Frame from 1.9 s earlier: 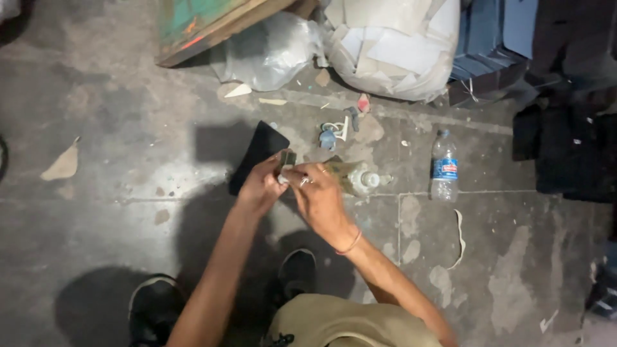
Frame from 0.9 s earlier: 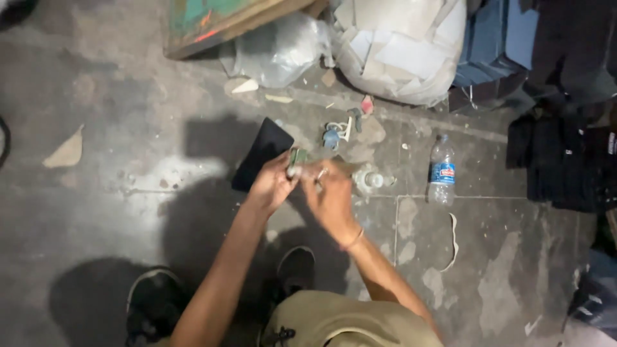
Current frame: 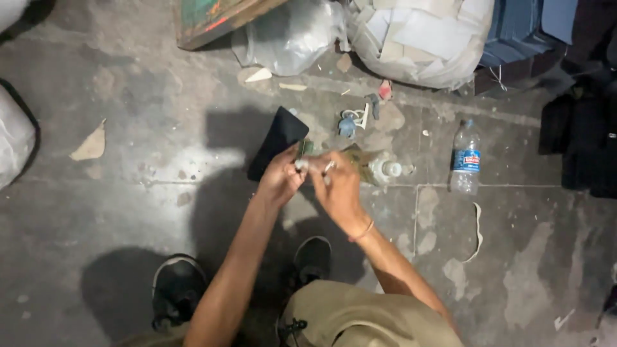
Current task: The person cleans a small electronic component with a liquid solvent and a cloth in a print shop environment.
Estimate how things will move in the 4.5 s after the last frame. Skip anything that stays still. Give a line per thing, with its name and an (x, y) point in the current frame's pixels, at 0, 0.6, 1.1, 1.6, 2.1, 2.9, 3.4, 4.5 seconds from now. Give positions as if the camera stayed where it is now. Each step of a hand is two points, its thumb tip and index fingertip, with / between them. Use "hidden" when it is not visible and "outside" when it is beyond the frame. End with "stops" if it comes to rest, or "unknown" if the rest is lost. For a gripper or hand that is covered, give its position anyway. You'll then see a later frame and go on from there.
small white cloth rag: (302, 165) (309, 163) (314, 139) (312, 155) (309, 162) (309, 153) (306, 160) (313, 162)
right hand: (313, 161)/(309, 155) (320, 158)/(319, 152) (317, 157)/(316, 152) (318, 157)/(313, 149) (319, 165)/(318, 156) (321, 156)/(317, 150) (318, 168)/(314, 159) (331, 165)/(329, 155)

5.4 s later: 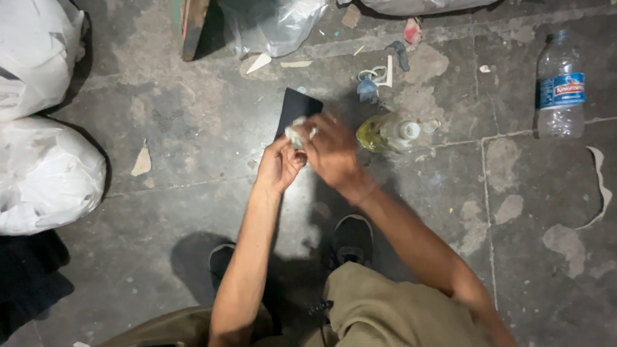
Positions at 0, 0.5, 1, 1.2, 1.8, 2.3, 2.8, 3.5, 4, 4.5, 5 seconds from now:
small green electronic component: (294, 139) (291, 140) (293, 128) (298, 127) (294, 126) (305, 122) (309, 120) stops
small white cloth rag: (295, 132) (295, 123) (350, 166) (356, 158) stops
clear bottle of yellow solvent: (389, 133) (389, 133) (389, 133) (389, 133) (372, 133) (290, 133) (258, 144) (224, 149) (197, 159) (160, 170) (146, 172)
left hand: (288, 135)/(299, 128) (283, 139)/(295, 130) (282, 129)/(287, 129) (285, 126)/(293, 126) (281, 128)/(293, 111) (293, 124)/(303, 107) (297, 122)/(305, 114) (297, 121)/(309, 107) (298, 120)/(310, 109) (298, 121)/(309, 112) (299, 121)/(309, 115)
right hand: (302, 134)/(296, 126) (301, 143)/(292, 133) (349, 168)/(350, 161) (350, 165)/(358, 160) (366, 137)/(412, 117) (340, 143)/(343, 92) (343, 145)/(329, 95) (344, 140)/(328, 87) (345, 139)/(325, 86) (345, 134)/(321, 84) (345, 137)/(336, 80)

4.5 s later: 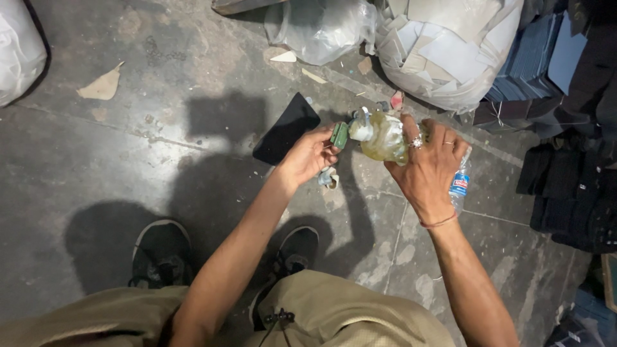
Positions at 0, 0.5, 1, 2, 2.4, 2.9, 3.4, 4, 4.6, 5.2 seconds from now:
small white cloth rag: (329, 177) (329, 177) (329, 177) (330, 180) (336, 190) (353, 180) (378, 164) (367, 127) (350, 139) (351, 140)
clear bottle of yellow solvent: (381, 135) (390, 133) (390, 157) (403, 156) stops
left hand: (329, 131)/(339, 127) (329, 130)/(338, 130) (325, 131)/(333, 130) (322, 130)/(336, 124) (321, 130)/(326, 133) (322, 128)/(335, 125) (325, 130)/(338, 127) (324, 132)/(333, 130) (328, 131)/(338, 128) (326, 130)/(338, 125)
right hand: (388, 160)/(403, 116) (384, 162)/(411, 118) (364, 157)/(384, 149) (326, 187)/(328, 176) (341, 188)/(346, 174) (353, 190)/(353, 172) (392, 163)/(389, 149) (376, 127)/(375, 117) (350, 138)/(353, 136) (348, 148)/(346, 124)

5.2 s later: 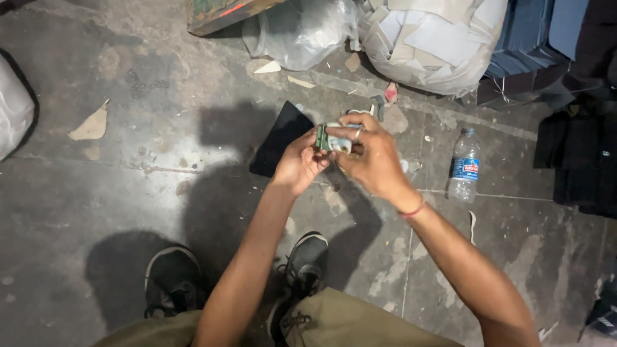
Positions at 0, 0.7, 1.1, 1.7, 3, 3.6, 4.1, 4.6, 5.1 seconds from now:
small green electronic component: (322, 139) (317, 139) (319, 144) (312, 140) (317, 142) (317, 141) (307, 137) (310, 138) (313, 141)
small white cloth rag: (338, 144) (322, 150) (323, 133) (317, 136) (323, 130) (323, 125) (311, 148) (315, 122) (317, 128)
left hand: (313, 136)/(325, 129) (306, 136)/(316, 131) (307, 137)/(317, 131) (303, 136)/(314, 130) (303, 137)/(313, 131) (306, 134)/(317, 129) (301, 131)/(310, 126) (302, 131)/(312, 127) (303, 135)/(313, 130)
right hand: (334, 154)/(327, 130) (325, 152)/(322, 140) (329, 145)/(323, 133) (322, 146)/(319, 136) (323, 140)/(323, 133) (325, 137)/(326, 129) (321, 149)/(318, 140) (323, 142)/(323, 138) (324, 141)/(324, 135)

